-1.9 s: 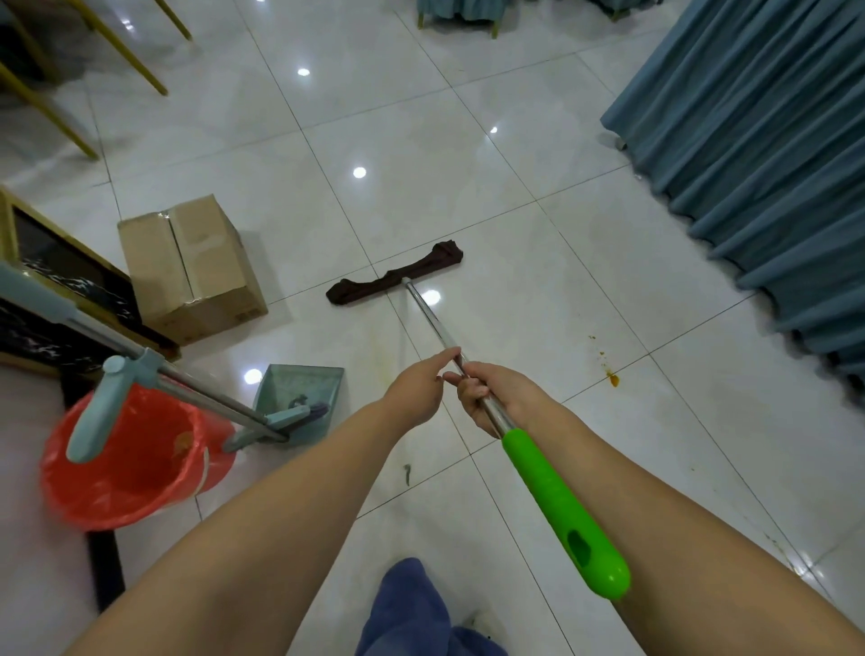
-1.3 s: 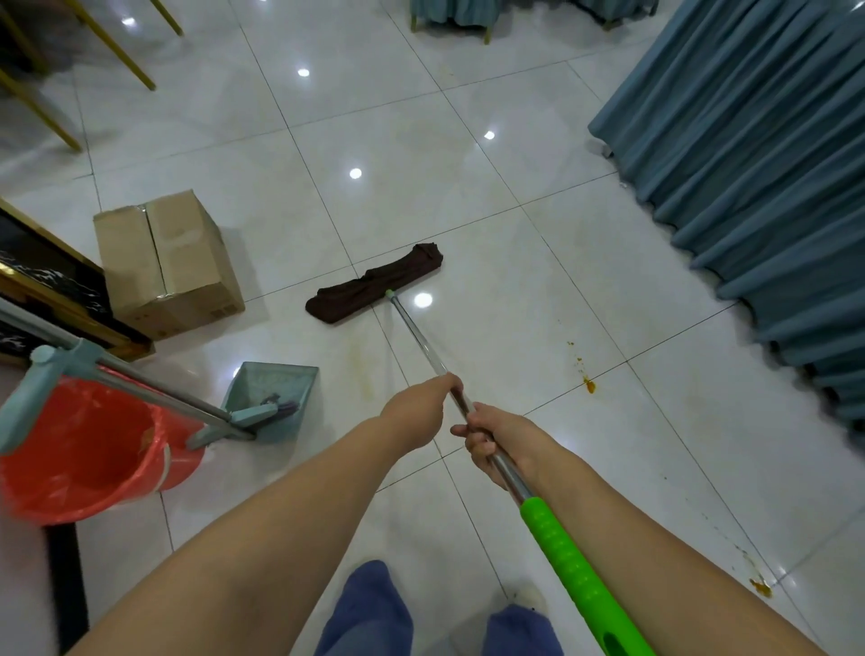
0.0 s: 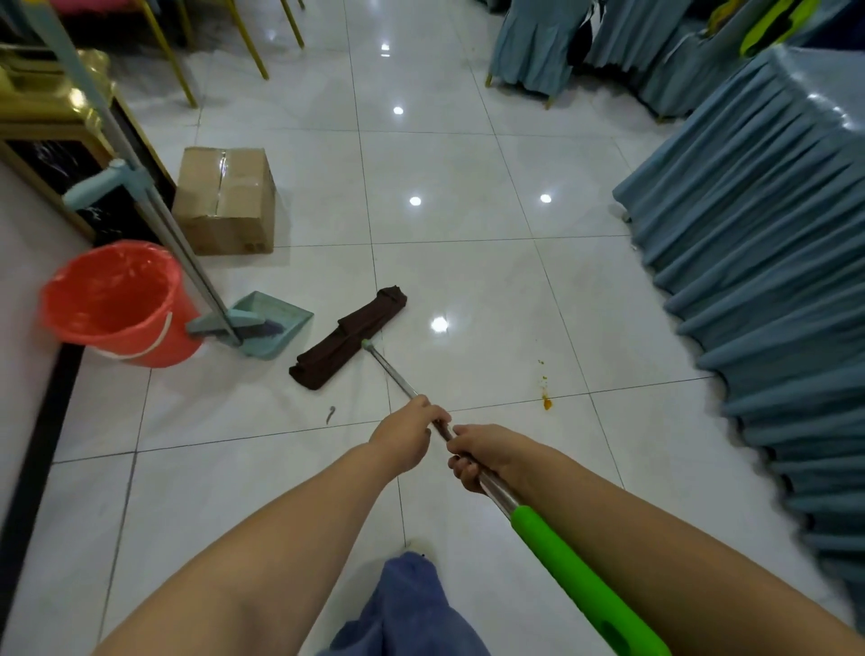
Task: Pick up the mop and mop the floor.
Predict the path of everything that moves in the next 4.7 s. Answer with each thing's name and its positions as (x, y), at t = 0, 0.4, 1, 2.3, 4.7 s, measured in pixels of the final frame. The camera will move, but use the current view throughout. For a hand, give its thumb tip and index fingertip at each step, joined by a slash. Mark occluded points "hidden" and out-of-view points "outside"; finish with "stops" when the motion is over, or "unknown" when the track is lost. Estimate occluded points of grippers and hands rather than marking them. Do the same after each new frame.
flat mop with green grip and brown cloth head: (408, 391) (356, 474) (347, 493) (405, 320) (500, 440)
left hand: (420, 425)/(446, 415) (373, 510)/(404, 497) (347, 524)/(371, 506) (394, 351)/(409, 331) (495, 475)/(516, 457)
right hand: (457, 451)/(442, 432) (405, 551)/(389, 537) (374, 557)/(367, 552) (421, 344)/(418, 337) (504, 477)/(505, 476)

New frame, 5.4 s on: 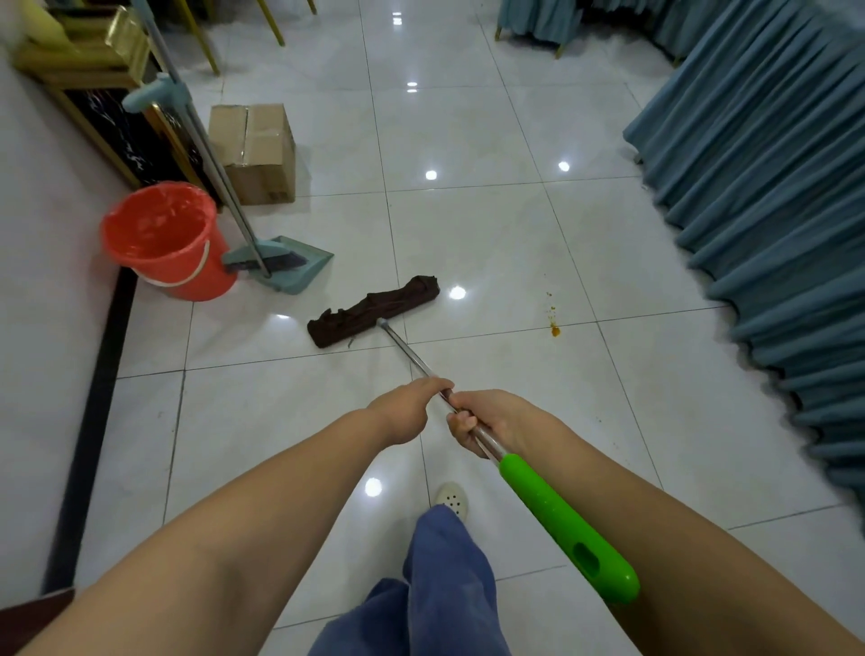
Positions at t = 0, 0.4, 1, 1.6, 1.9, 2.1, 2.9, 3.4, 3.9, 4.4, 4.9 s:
flat mop with green grip and brown cloth head: (426, 371) (438, 434) (524, 428) (633, 344) (656, 322) (655, 316) (584, 314) (577, 374) (563, 461) (559, 444) (569, 316)
left hand: (407, 407)/(448, 382) (423, 480)/(459, 441) (510, 477)/(538, 434) (617, 381)/(634, 354) (638, 357)/(654, 332) (632, 351)/(653, 327) (560, 350)/(586, 345) (549, 417)/(576, 405) (530, 490)/(564, 495) (527, 472)/(559, 489) (536, 341)/(566, 355)
right hand: (451, 405)/(447, 403) (465, 477)/(459, 477) (542, 470)/(535, 466) (650, 376)/(650, 374) (672, 349)/(672, 345) (669, 342)/(667, 336) (580, 344)/(584, 342) (563, 405)/(571, 410) (549, 504)/(551, 511) (546, 500)/(555, 500) (555, 348)/(562, 342)

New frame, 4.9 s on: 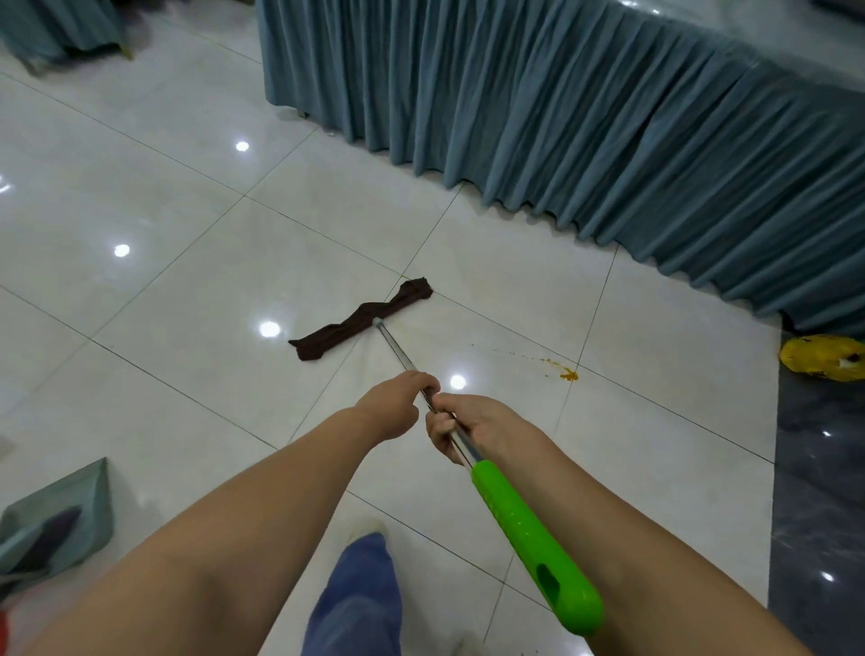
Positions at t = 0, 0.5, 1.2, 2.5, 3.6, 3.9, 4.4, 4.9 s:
flat mop with green grip and brown cloth head: (409, 367) (346, 292) (353, 369) (359, 536) (227, 410) (262, 464) (422, 575) (533, 559)
left hand: (404, 408)/(435, 391) (339, 334)/(371, 318) (344, 409)/(378, 392) (374, 571)/(404, 552) (210, 454)/(265, 428) (261, 499)/(308, 476) (439, 614)/(461, 577) (552, 585)/(559, 568)
right hand: (431, 415)/(432, 408) (361, 331)/(361, 324) (360, 415)/(364, 416) (373, 605)/(378, 599) (226, 466)/(227, 456) (283, 519)/(274, 529) outside (576, 639)/(576, 655)

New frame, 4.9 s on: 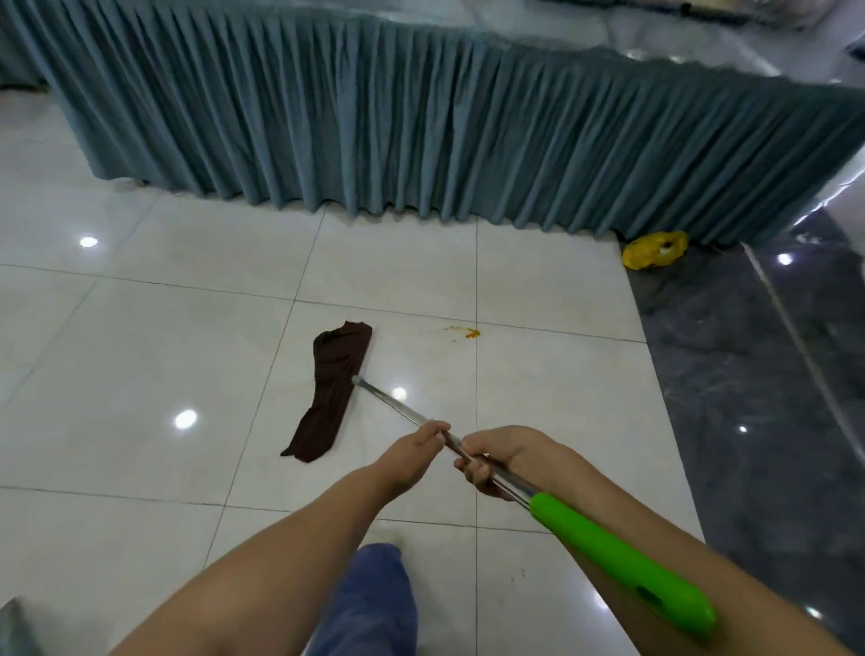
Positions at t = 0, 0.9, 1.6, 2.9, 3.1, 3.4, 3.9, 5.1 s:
flat mop with green grip and brown cloth head: (420, 421) (502, 337) (497, 367) (535, 484) (528, 447) (510, 398) (501, 370) (506, 542)
left hand: (441, 434)/(450, 427) (500, 371)/(526, 355) (503, 405)/(515, 397) (518, 483)/(526, 477) (521, 446)/(527, 454) (505, 396)/(507, 399) (496, 368)/(495, 358) (511, 560)/(526, 555)
right hand: (463, 457)/(462, 463) (527, 369)/(520, 369) (505, 398)/(503, 399) (541, 517)/(551, 515) (534, 474)/(544, 467) (511, 417)/(514, 407) (505, 376)/(505, 379) (527, 628)/(529, 640)

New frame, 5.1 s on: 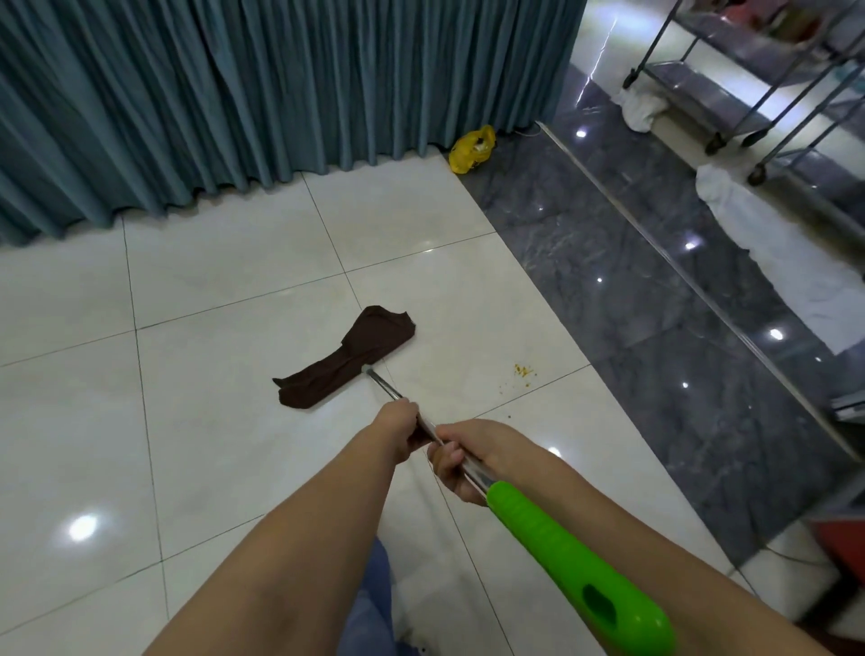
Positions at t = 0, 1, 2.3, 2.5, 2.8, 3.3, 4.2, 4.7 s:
flat mop with green grip and brown cloth head: (397, 396) (227, 407) (249, 330) (283, 321) (323, 325) (368, 393) (500, 540) (537, 451)
left hand: (414, 414)/(427, 405) (216, 382)/(218, 365) (250, 332)/(262, 332) (282, 322)/(294, 324) (324, 321)/(329, 324) (369, 384)/(375, 391) (489, 522)/(496, 521) (529, 439)/(535, 446)
right hand: (430, 440)/(429, 443) (219, 435)/(203, 436) (240, 330)/(231, 326) (277, 323)/(271, 316) (319, 328)/(314, 324) (366, 418)/(360, 415) (514, 595)/(511, 605) (543, 475)/(541, 472)

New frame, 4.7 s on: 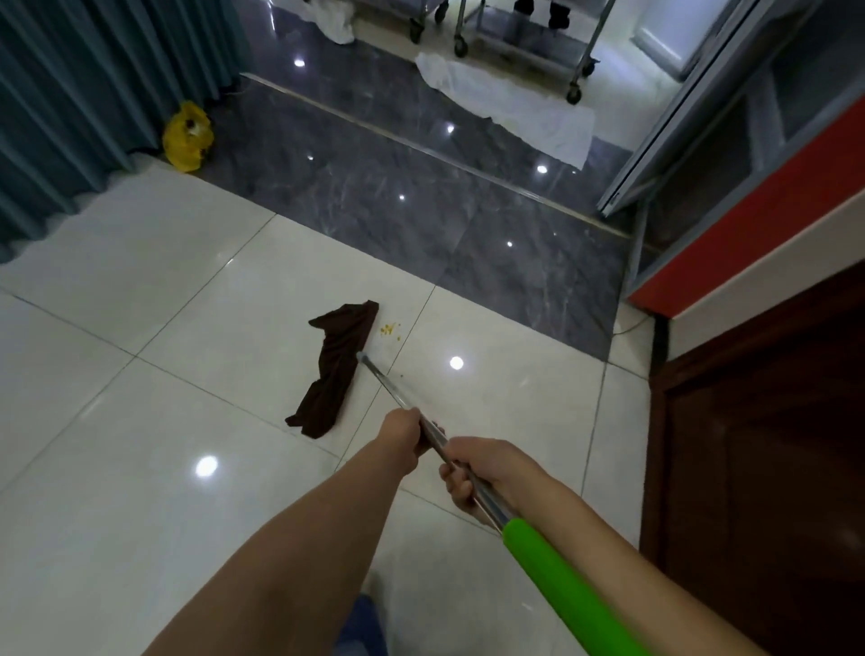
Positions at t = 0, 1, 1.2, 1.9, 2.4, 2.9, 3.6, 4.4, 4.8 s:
flat mop with green grip and brown cloth head: (428, 429) (403, 458) (409, 531) outside outside (390, 622) (363, 405) (351, 472) (359, 652)
left hand: (417, 417)/(426, 416) (397, 440)/(416, 439) (402, 503)/(422, 500) outside outside (393, 572)/(402, 586) (371, 388)/(372, 395) (353, 441)/(361, 449) (364, 589)/(368, 583)
right hand: (444, 457)/(439, 459) (403, 485)/(391, 488) (413, 569)/(398, 587) outside outside outside (358, 425)/(351, 423) (341, 497)/(332, 505) outside

